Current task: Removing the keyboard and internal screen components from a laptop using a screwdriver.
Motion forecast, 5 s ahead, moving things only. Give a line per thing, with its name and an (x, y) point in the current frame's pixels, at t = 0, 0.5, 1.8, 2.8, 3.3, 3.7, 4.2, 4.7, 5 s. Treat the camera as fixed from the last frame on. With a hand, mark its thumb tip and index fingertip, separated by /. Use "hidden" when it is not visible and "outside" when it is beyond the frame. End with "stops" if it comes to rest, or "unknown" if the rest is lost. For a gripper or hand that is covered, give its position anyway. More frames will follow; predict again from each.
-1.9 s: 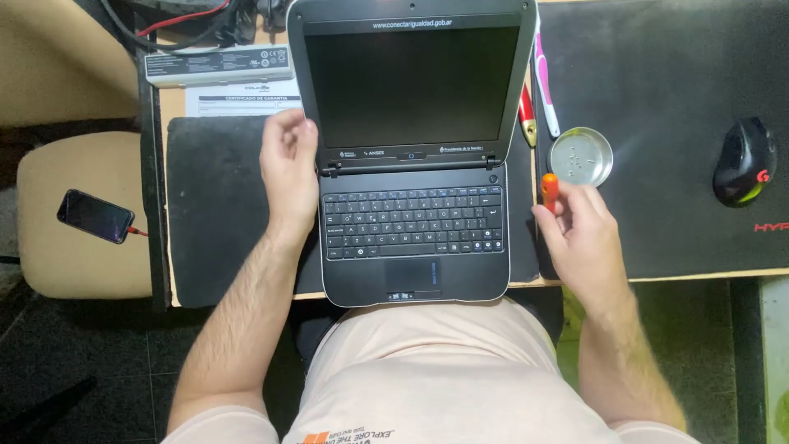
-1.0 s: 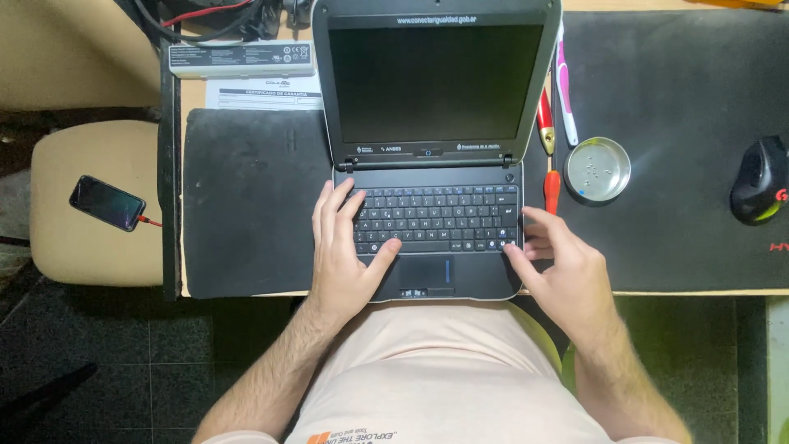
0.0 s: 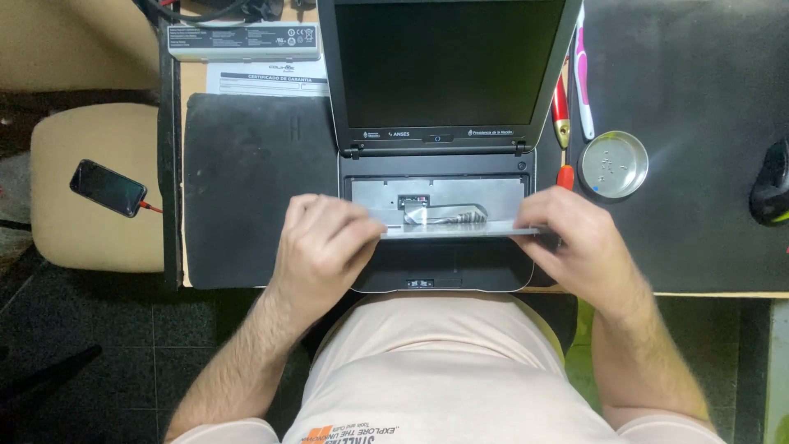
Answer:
laptop keyboard: (441, 231) (437, 246) (425, 248) stops
orange-handled screwdriver: (565, 185) (565, 185) (426, 164) (422, 159) (419, 161) (443, 156) (445, 161) (445, 159) (455, 155)
left hand: (377, 233)/(384, 231) (403, 289)/(386, 253) (419, 297)/(412, 242) (419, 297)/(413, 242) (419, 296)/(414, 241) (419, 297)/(414, 241) (420, 297)/(414, 241) (420, 297)/(414, 241) (419, 297)/(409, 252)
right hand: (515, 238)/(511, 224) (487, 284)/(506, 265) (418, 186)/(416, 162) (415, 181)/(411, 160) (412, 182)/(408, 164) (434, 178)/(431, 158) (436, 181)/(435, 162) (436, 179)/(433, 159) (441, 177)/(436, 158)

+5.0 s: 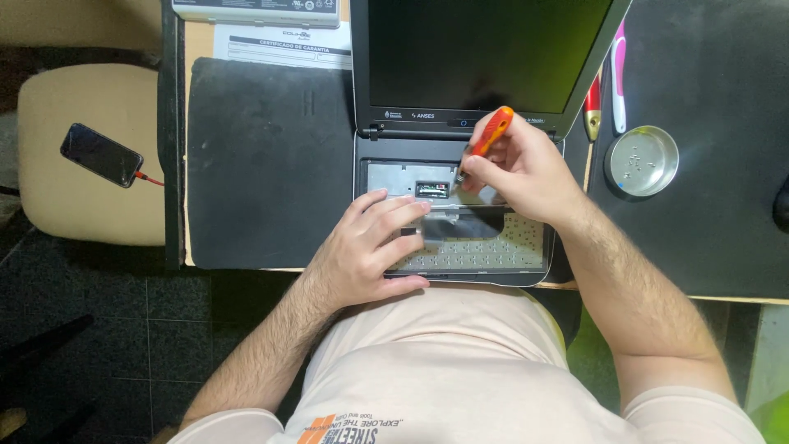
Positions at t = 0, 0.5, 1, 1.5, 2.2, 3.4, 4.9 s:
laptop keyboard: (452, 243) (461, 244) (365, 212) (233, 152) (236, 158) (236, 158) hidden
orange-handled screwdriver: (485, 142) (598, 195) (572, 218) stops
silver metal cover plate: (456, 196) (456, 196) (456, 196) (456, 196) (460, 200) (449, 197) (223, 146)
left hand: (434, 288)/(426, 242) (428, 281)/(436, 219) (358, 266)/(322, 238) (268, 196)/(213, 178) (418, 183)/(386, 120) (390, 183)/(383, 126) (258, 203)/(197, 193)
right hand: (465, 165)/(461, 144) (573, 208)/(595, 157) (564, 221)/(570, 181) (530, 233)/(543, 206) (509, 257)/(528, 207) (504, 242)/(508, 212) (441, 231)/(451, 177)

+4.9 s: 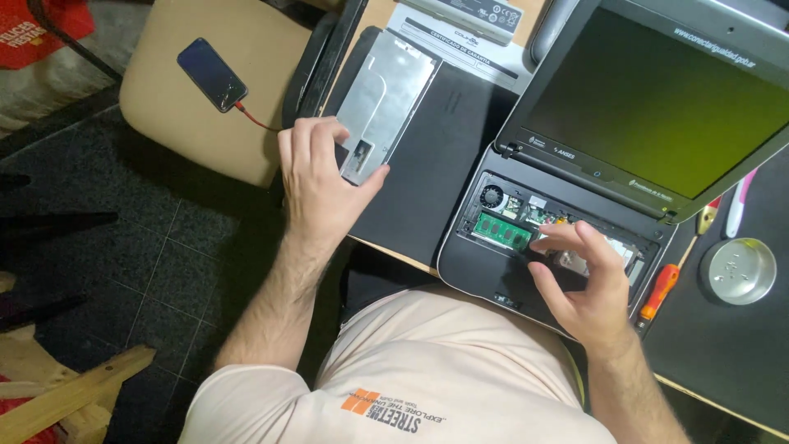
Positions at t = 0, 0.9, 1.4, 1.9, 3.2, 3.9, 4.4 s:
black laptop: (592, 184) (592, 184) (592, 184) (592, 184) (598, 182) (575, 194) (550, 227)
laptop keyboard: hidden (380, 109) (369, 110) (381, 121) (407, 134) stops
orange-handled screwdriver: (657, 297) (657, 297) (657, 297) (657, 297) (659, 291) (700, 297) (702, 285)
silver metal cover plate: (382, 107) (394, 90) hidden hidden hidden hidden hidden
left hand: (379, 170)/(343, 140) (364, 155)/(361, 128) (317, 127)/(331, 119) (388, 185)/(354, 127) (494, 191)/(502, 167) (483, 147)/(495, 131) (487, 150)/(497, 145)
right hand: (536, 262)/(584, 217) (534, 262)/(539, 235) (535, 260)/(538, 235) (535, 259)/(537, 236) (647, 300)/(673, 288) (687, 299)/(674, 278) (669, 270)/(678, 280)

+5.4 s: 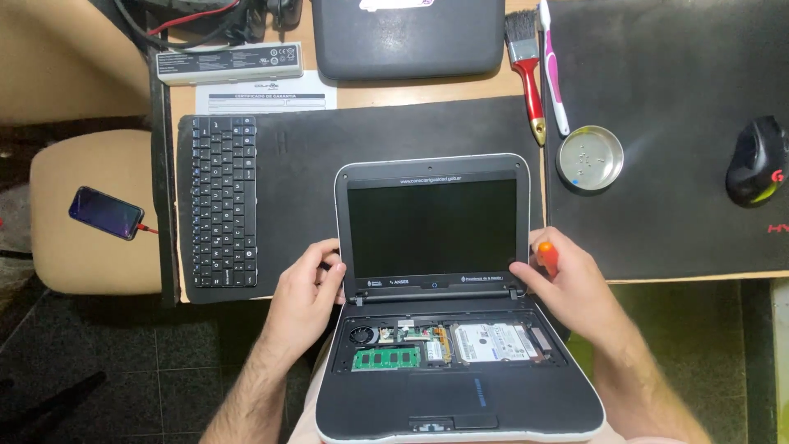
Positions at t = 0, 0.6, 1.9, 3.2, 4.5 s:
orange-handled screwdriver: (547, 257) (534, 261) (544, 161) (526, 154) (525, 154)
left hand: (335, 267)/(343, 248) (349, 276)/(343, 213) (345, 219)/(349, 203) stops
right hand: (518, 269)/(536, 265) (517, 284)/(528, 267) (527, 154)/(550, 132) (535, 147)/(534, 135) (551, 130)/(528, 123)

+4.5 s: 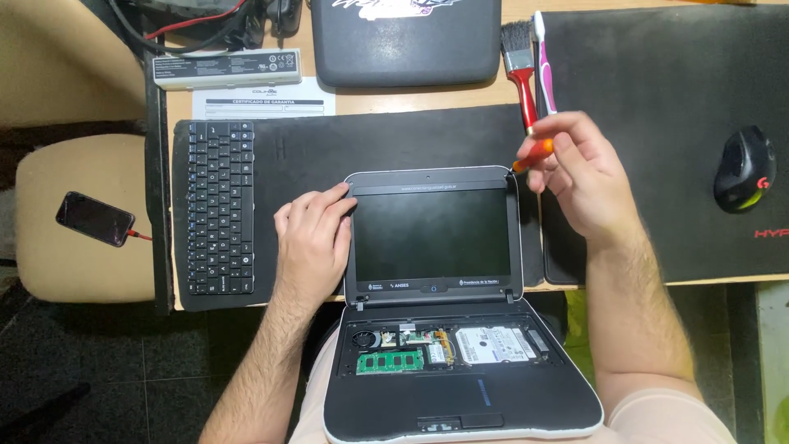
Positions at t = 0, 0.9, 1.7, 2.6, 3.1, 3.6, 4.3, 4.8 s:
orange-handled screwdriver: (533, 157) (532, 158) (630, 153) (554, 140) (359, 146) (357, 151) (363, 156) (337, 164)
left hand: (345, 217)/(354, 203) (346, 218)/(353, 203) (345, 217)/(353, 201) (343, 218)/(353, 199) (335, 224)/(350, 201) (336, 231)/(350, 200) (344, 225)/(360, 200) (341, 221)/(353, 206)
right hand: (559, 132)/(535, 125) (529, 154)/(532, 137) (636, 140)/(642, 141) (527, 150)/(525, 146) (351, 164)/(350, 116) (352, 169)/(347, 122) (362, 174)/(349, 135) (341, 162)/(314, 139)

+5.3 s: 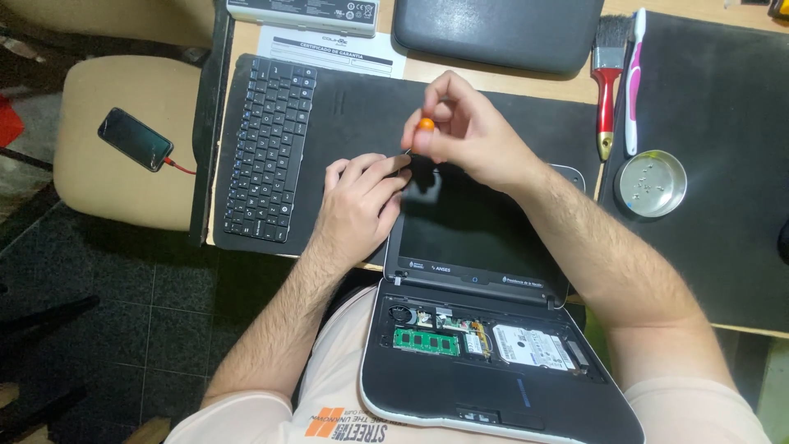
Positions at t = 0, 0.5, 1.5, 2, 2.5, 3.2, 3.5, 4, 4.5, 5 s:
orange-handled screwdriver: (422, 133) (423, 134) (424, 120) (417, 120) (426, 117) (423, 121) (423, 124) (424, 123) (418, 133) (425, 125)
right hand: (413, 137)/(436, 117) (415, 130)/(428, 120) (416, 124)/(417, 98) (417, 117)/(404, 101) (432, 108)/(417, 87) (430, 114)/(411, 95) (435, 117)/(409, 97) (434, 115)/(407, 100) (441, 101)/(410, 110) (412, 131)/(403, 118)

